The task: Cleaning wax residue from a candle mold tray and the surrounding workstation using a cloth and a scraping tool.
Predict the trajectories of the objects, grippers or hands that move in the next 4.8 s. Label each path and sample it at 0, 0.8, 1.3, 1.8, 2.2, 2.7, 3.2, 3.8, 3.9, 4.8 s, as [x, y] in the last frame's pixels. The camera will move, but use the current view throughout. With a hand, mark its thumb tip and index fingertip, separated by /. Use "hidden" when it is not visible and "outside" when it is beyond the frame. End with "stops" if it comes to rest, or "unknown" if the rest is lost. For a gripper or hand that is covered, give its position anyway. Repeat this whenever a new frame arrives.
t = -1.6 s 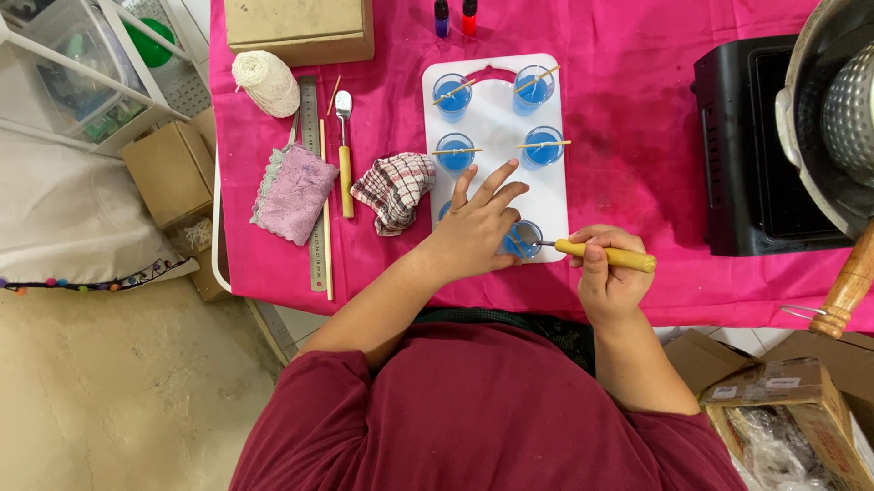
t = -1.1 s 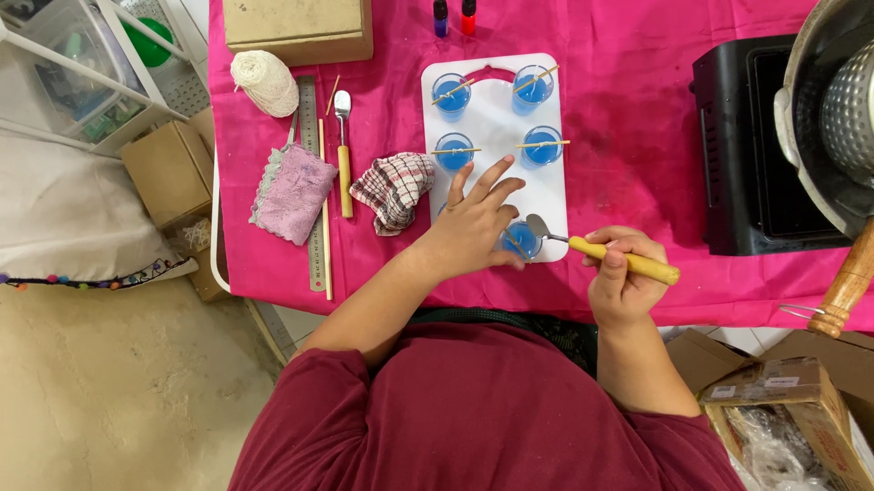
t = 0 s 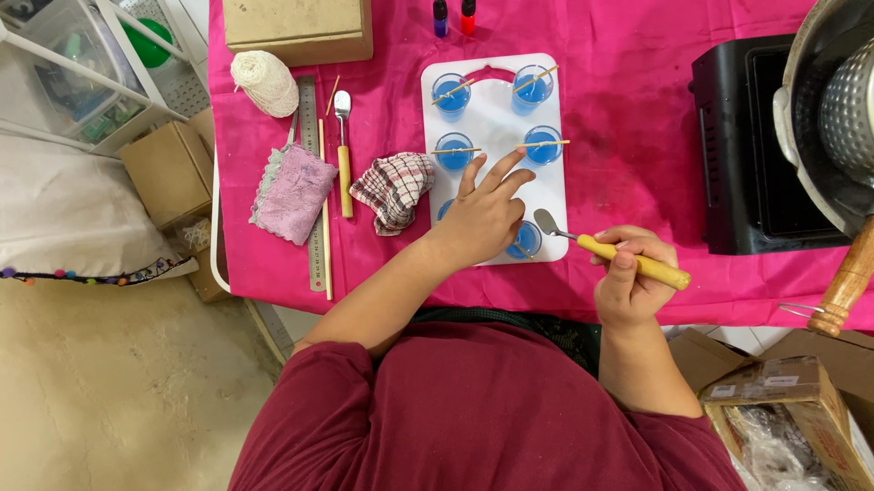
yellow-handled metal scraper spoon: [613, 254] [615, 255] [614, 255] [618, 255] [620, 256] [620, 256] [621, 257] [619, 264] [610, 269] [594, 263]
left hand: [517, 218]/[513, 219] [507, 225]/[510, 222] [513, 219]/[514, 221] [515, 212]/[512, 218] [514, 223]/[512, 223] [518, 215]/[513, 217] [519, 220]/[517, 220] [480, 204]/[474, 212] [458, 201]/[451, 207] [424, 188]/[424, 175]
right hand: [629, 253]/[625, 250] [635, 255]/[630, 252] [635, 256]/[628, 253] [638, 258]/[631, 254] [639, 258]/[632, 254] [640, 258]/[633, 255] [641, 259]/[634, 256] [642, 272]/[635, 264] [634, 278]/[627, 268] [582, 260]/[609, 265]

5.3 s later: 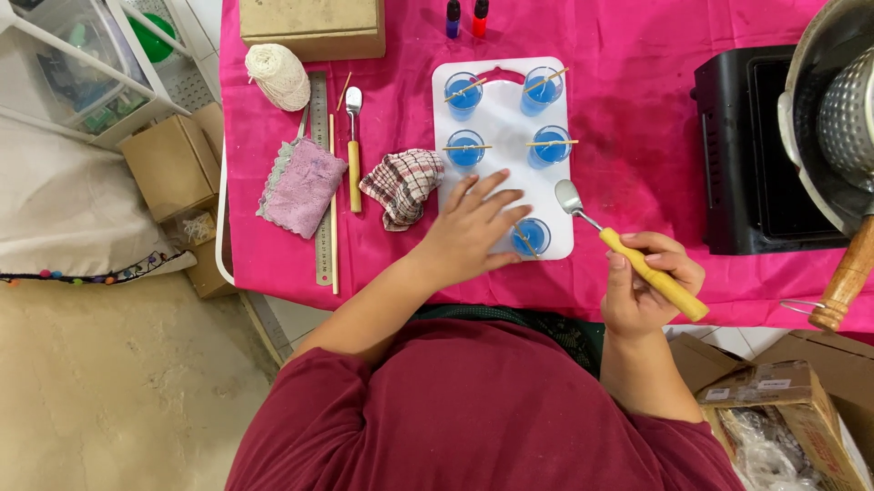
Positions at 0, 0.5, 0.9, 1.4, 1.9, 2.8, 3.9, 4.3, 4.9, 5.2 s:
yellow-handled metal scraper spoon: [634, 256] [642, 258] [645, 254] [646, 252] [647, 251] [644, 250] [629, 254] [623, 253] [647, 234] [672, 177]
blue candle glass with wick stick: [530, 236] [537, 237] [539, 231] [540, 229] [535, 214] [530, 203] stops
left hand: [522, 259]/[527, 210] [517, 250]/[549, 219] [519, 244]/[548, 208] [527, 248]/[550, 207] [523, 233]/[542, 191] [523, 225]/[537, 179] [470, 237]/[476, 182] [473, 234]/[480, 181] [440, 186]/[440, 185] [431, 186]/[430, 182]
right hand: [619, 251]/[652, 262] [630, 254]/[661, 265] [635, 249]/[669, 261] [636, 249]/[668, 259] [637, 249]/[669, 259] [633, 245]/[666, 257] [618, 251]/[650, 262] [610, 250]/[643, 261] [649, 236]/[675, 237] [679, 177]/[700, 169]

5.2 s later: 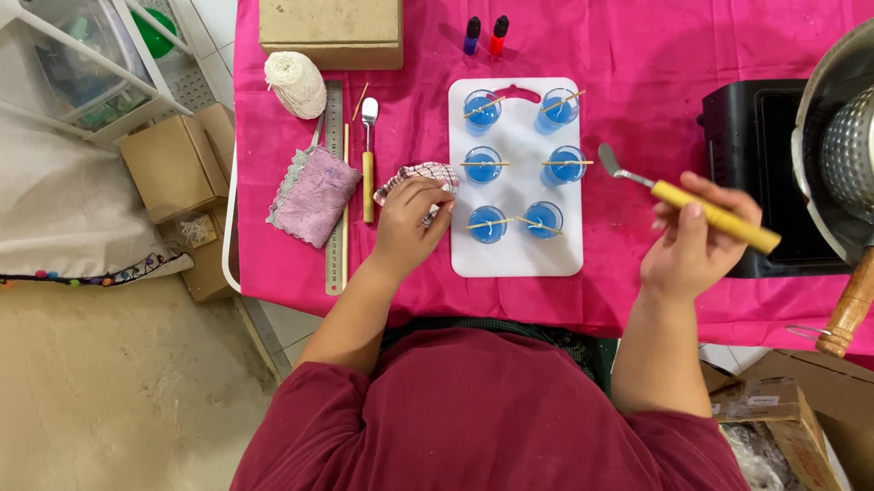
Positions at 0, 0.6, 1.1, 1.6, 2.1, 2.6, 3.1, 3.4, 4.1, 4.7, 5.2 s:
yellow-handled metal scraper spoon: [690, 203] [697, 126] [700, 126] [695, 128] [692, 130] [681, 123] [650, 107] [635, 99] stops
left hand: [450, 200]/[450, 197] [531, 129]/[559, 91] [543, 118]/[580, 73] [552, 113]/[571, 76] [568, 134]/[564, 77] [528, 114]/[558, 68] [540, 122]/[583, 61] [549, 135]/[579, 61] stops
right hand: [697, 204]/[717, 197] [682, 127]/[714, 122] [685, 128]/[717, 122] [680, 131]/[711, 123] [677, 133]/[708, 125] [667, 125]/[699, 119] [643, 107]/[675, 97] [630, 99]/[654, 87] [621, 91]/[642, 82] stops

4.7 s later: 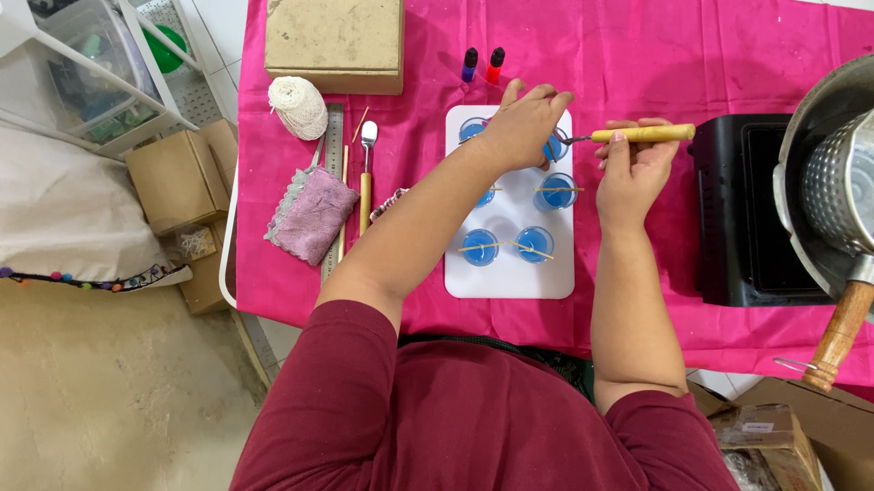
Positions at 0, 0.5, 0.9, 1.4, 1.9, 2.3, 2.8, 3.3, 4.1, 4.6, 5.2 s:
right hand: [622, 132]/[640, 126] [618, 132]/[635, 126] [626, 134]/[644, 127] [625, 134]/[643, 129] [613, 131]/[631, 122] [607, 128]/[623, 118] [613, 131]/[631, 122] stops

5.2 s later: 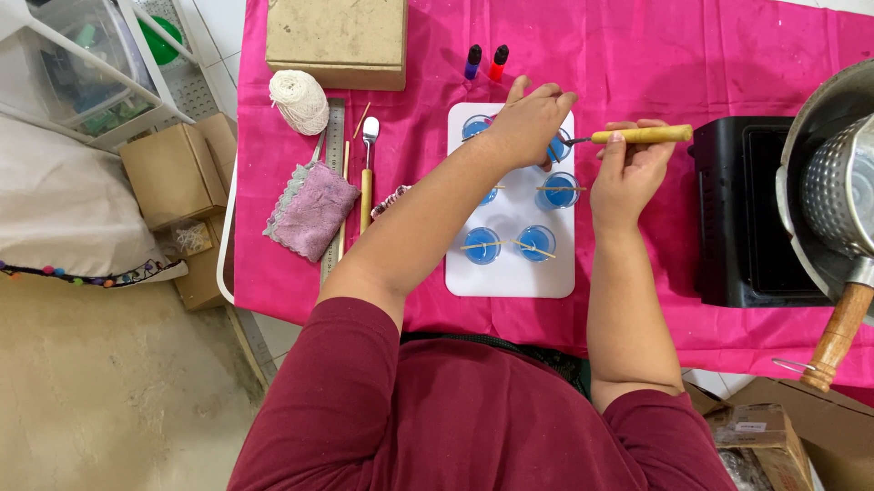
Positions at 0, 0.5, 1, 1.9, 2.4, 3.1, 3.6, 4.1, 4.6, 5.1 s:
yellow-handled metal scraper spoon: [624, 135] [616, 138] [624, 139] [642, 148] [640, 236] [544, 328] [540, 332] [571, 308] [647, 162] [630, 139]
left hand: [547, 172]/[572, 102] [547, 171]/[574, 101] [548, 173]/[573, 101] [544, 172]/[570, 104] [528, 151]/[533, 157] [473, 268]/[468, 259] [461, 256]/[459, 257] [427, 237]/[421, 232] [523, 179]/[528, 130] [551, 177]/[557, 130]
right hand: [621, 134]/[638, 127] [613, 136]/[630, 129] [622, 139]/[637, 130] [641, 145]/[662, 143] [651, 243]/[672, 243] [543, 348]/[563, 357] [536, 354]/[550, 356] [579, 326]/[595, 326] [649, 155]/[670, 155] [631, 131]/[647, 128]

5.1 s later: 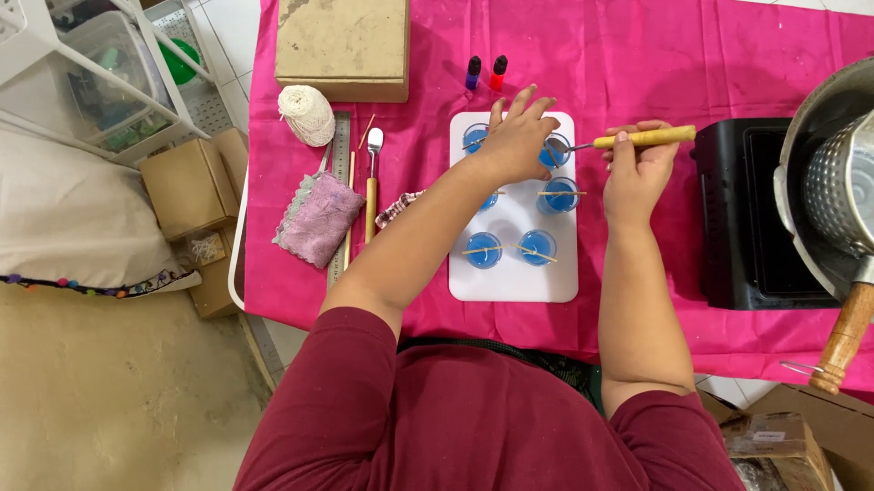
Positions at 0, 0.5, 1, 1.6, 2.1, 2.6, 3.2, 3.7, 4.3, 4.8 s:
yellow-handled metal scraper spoon: [624, 140] [629, 141] [636, 143] [654, 151] [652, 149] [625, 146] [623, 144] [628, 145] [639, 155] [597, 250]
left hand: [550, 181]/[554, 135] [550, 176]/[555, 140] [552, 178]/[555, 137] [541, 131]/[547, 141] [540, 129]/[546, 134] [533, 132]/[549, 140] [539, 133]/[551, 139] [531, 133]/[549, 139] [527, 130]/[556, 123] [524, 190]/[517, 184]
right hand: [626, 133]/[640, 130] [633, 134]/[649, 130] [640, 137]/[655, 135] [659, 146]/[674, 146] [658, 144]/[671, 145] [628, 140]/[643, 139] [628, 137]/[643, 137] [634, 138]/[648, 138] [645, 149]/[656, 149] [594, 255]/[619, 257]

